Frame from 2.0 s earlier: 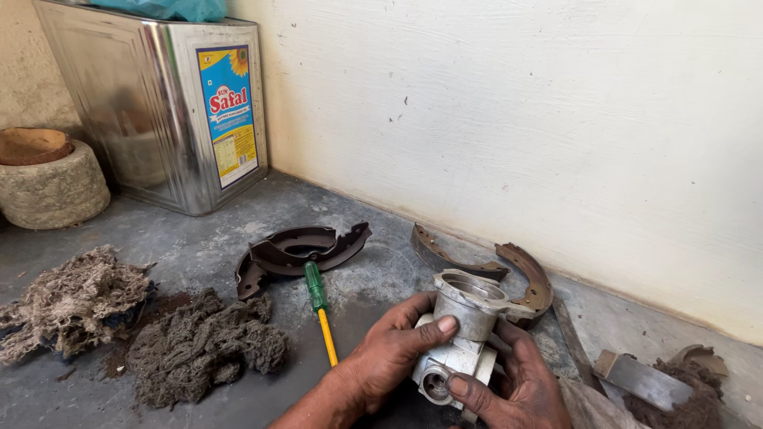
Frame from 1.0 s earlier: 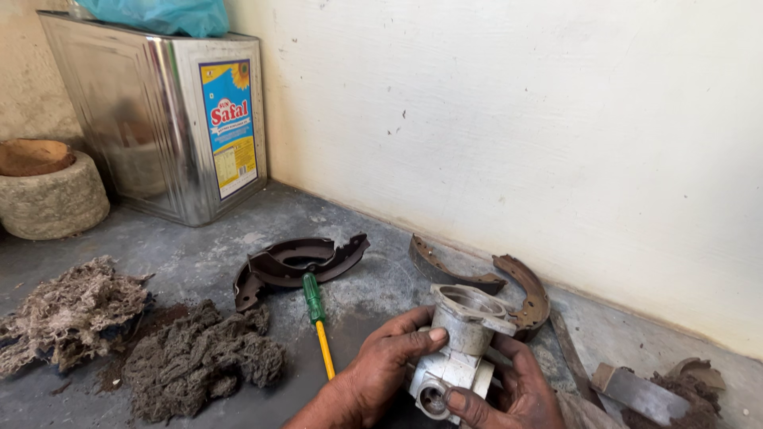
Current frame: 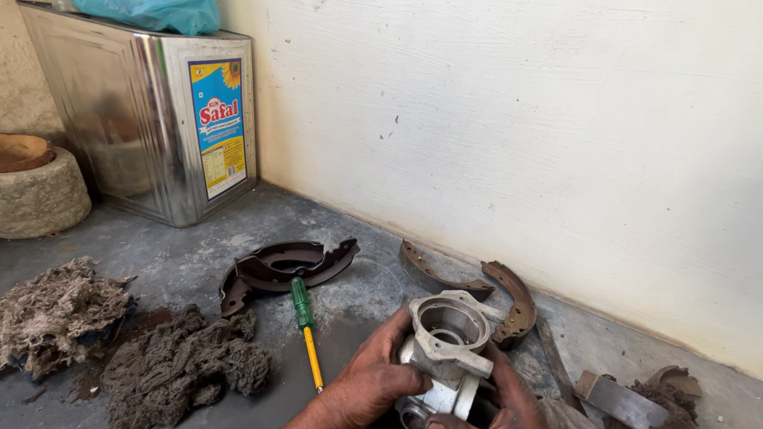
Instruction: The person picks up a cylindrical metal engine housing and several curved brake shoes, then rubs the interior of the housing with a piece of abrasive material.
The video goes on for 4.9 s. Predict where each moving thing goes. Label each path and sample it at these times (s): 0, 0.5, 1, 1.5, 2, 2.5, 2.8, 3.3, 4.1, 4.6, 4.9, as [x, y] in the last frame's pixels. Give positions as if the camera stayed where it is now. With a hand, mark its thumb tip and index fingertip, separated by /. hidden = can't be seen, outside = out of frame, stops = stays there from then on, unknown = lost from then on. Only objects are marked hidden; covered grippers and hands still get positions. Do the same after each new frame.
cylindrical metal housing body: [441, 397] [440, 398] [434, 406] [445, 396] [458, 384] [438, 379] [442, 373] [436, 372] [437, 375] [437, 372] [439, 366]
flanged metal housing collar: [451, 334] [447, 338] [443, 344] [441, 331] [458, 320] [443, 312] [440, 312] [439, 312] [443, 312] [443, 311] [441, 306]
left hand: [421, 384]/[440, 312] [416, 382]/[443, 312] [414, 398]/[447, 323] [422, 381]/[438, 313] [450, 368]/[432, 312] [422, 345]/[431, 323] [418, 338]/[429, 324] [407, 324]/[415, 319] [423, 328]/[429, 317] [428, 334]/[429, 319] [430, 335]/[424, 307]
right hand: [440, 403]/[465, 324] [444, 411]/[472, 328] [451, 391]/[472, 337] [435, 428]/[474, 340] [418, 409]/[502, 336] [453, 398]/[492, 338] [453, 398]/[500, 332] [455, 386]/[477, 362] [452, 385]/[472, 360] [448, 385]/[470, 357] [444, 382]/[470, 347]

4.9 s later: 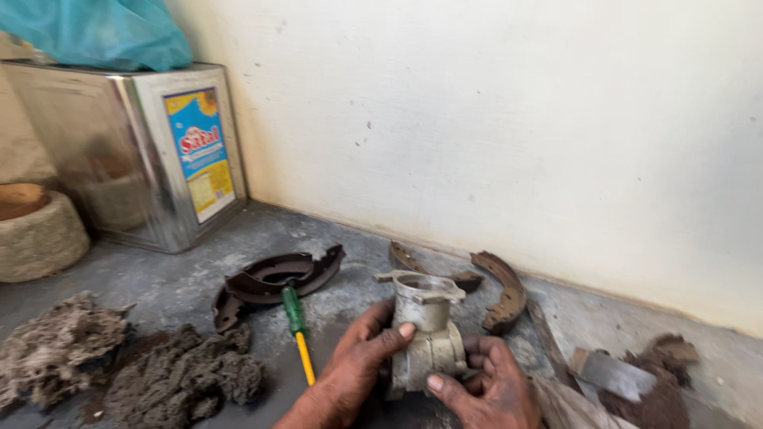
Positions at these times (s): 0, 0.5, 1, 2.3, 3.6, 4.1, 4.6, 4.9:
left hand: [408, 327]/[408, 304] [410, 324]/[410, 313] [410, 326]/[409, 309] [410, 331]/[409, 312] [409, 334]/[414, 315] [408, 330]/[413, 315] [410, 330]/[409, 304] [433, 366]/[386, 285]
right hand: [434, 373]/[459, 338] [438, 370]/[465, 345] [439, 370]/[469, 344] [426, 375]/[456, 312] stops

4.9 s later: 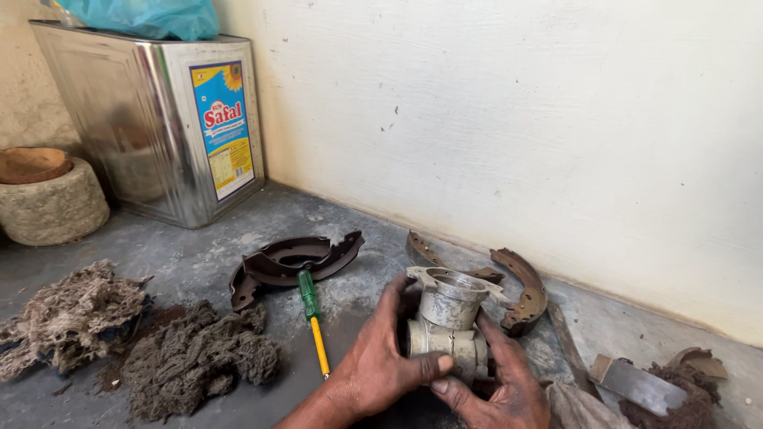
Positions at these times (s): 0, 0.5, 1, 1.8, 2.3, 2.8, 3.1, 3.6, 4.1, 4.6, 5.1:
cylindrical metal housing body: [448, 350] [445, 356] [445, 358] [447, 361] [450, 359] [440, 364] [448, 354] [462, 350] [462, 362] [463, 365] [476, 357]
left hand: [452, 358]/[405, 271] [437, 333]/[423, 302] [427, 304]/[428, 294] [439, 320]/[426, 308] [435, 310]/[421, 294] [447, 308]/[439, 298] [444, 289]/[452, 309] [445, 289]/[475, 312] [451, 297]/[483, 328] [455, 297]/[475, 327] [455, 293]/[477, 317]
right hand: [443, 374]/[475, 310] [448, 381]/[475, 311] [453, 387]/[482, 313] [439, 395]/[505, 307] [434, 395]/[475, 309] [427, 400]/[480, 315] [439, 381]/[479, 323] [470, 337]/[488, 314] [462, 366]/[523, 297] [452, 374]/[487, 307] [495, 345]/[498, 302]

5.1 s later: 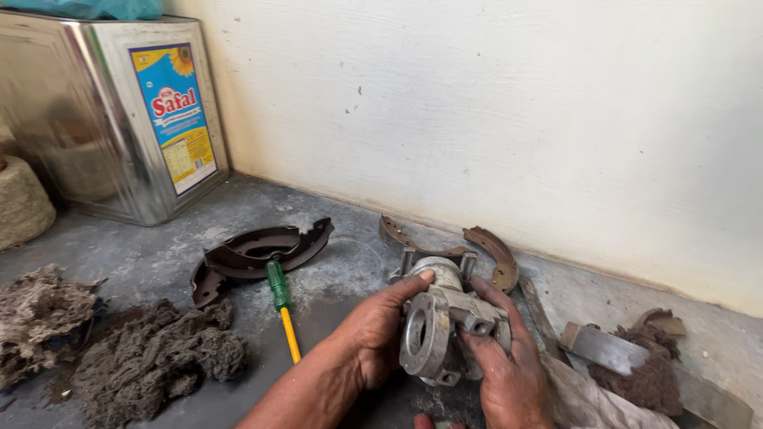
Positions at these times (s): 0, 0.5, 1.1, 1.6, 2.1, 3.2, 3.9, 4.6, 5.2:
cylindrical metal housing body: [453, 334] [458, 336] [458, 328] [454, 329] [446, 323] [435, 356] [436, 360] [435, 359] [429, 369]
flanged metal housing collar: [436, 274] [444, 274] [450, 274] [449, 272] [440, 264] [425, 271] [452, 295] stops
left hand: [429, 271]/[453, 294] [434, 273]/[458, 301] [432, 270]/[451, 300] [431, 267]/[459, 305] [420, 265]/[437, 298] [407, 288]/[423, 269] [434, 313]/[435, 297] [413, 301]/[429, 295] [429, 294]/[434, 288]
right hand: [471, 320]/[473, 278] [477, 326]/[472, 294] [477, 316]/[480, 290] [469, 318]/[468, 296] [508, 286]/[484, 291] [450, 377]/[468, 286] [457, 359]/[502, 309] [482, 329]/[477, 304] [470, 325]/[467, 299]

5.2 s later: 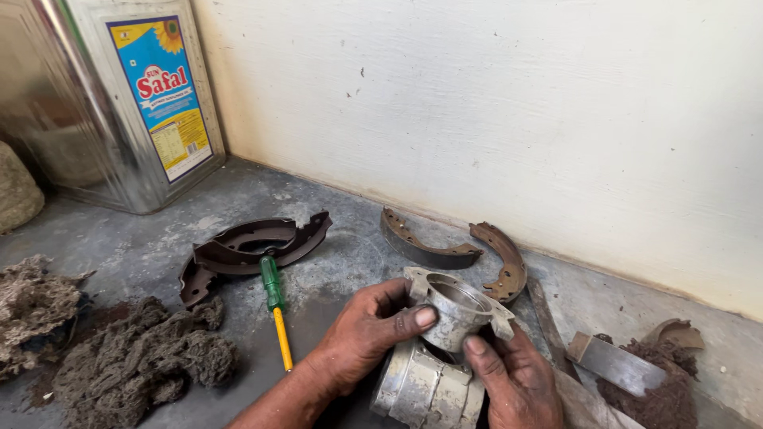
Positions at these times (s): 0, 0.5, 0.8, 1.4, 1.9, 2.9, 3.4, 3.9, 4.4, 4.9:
cylindrical metal housing body: [429, 389] [432, 381] [432, 380] [431, 384] [430, 397] [436, 398] [429, 403] [441, 397] [444, 397] [442, 391]
flanged metal housing collar: [455, 310] [443, 292] [439, 288] [453, 304] [464, 324] [464, 324] [459, 324] [462, 324] [463, 322] [461, 317]
left hand: [431, 310]/[436, 298] [418, 273]/[429, 281] [411, 267]/[410, 276] [435, 295]/[430, 275] [446, 333]/[438, 278] [436, 389]/[453, 327] [433, 392]/[454, 323] outside/[416, 308] [461, 424]/[419, 312] [457, 426]/[412, 301]
right hand: [475, 339]/[472, 307] [497, 338]/[472, 316] [493, 338]/[472, 311] [496, 337]/[472, 317] [497, 356]/[489, 310] [499, 361]/[495, 314] [454, 367]/[459, 327] [461, 375]/[459, 321] [465, 368]/[455, 319] [463, 360]/[450, 317]

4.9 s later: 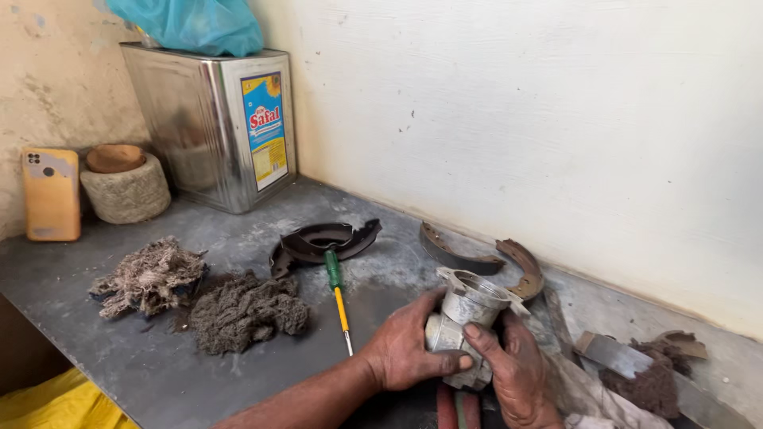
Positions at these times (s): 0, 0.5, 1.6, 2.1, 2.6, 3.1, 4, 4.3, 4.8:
left hand: [465, 367]/[441, 287] [444, 311]/[444, 288] [445, 310]/[470, 296] [449, 308]/[469, 286] [444, 306]/[470, 296] [448, 302]/[453, 285] [449, 306]/[464, 290] stops
right hand: [474, 326]/[469, 303] [468, 333]/[476, 304] [465, 335]/[477, 304] [467, 331]/[476, 305] [477, 342]/[487, 321] [474, 331]/[488, 303] [475, 333]/[484, 310] [481, 330]/[485, 311] [474, 330]/[481, 309]

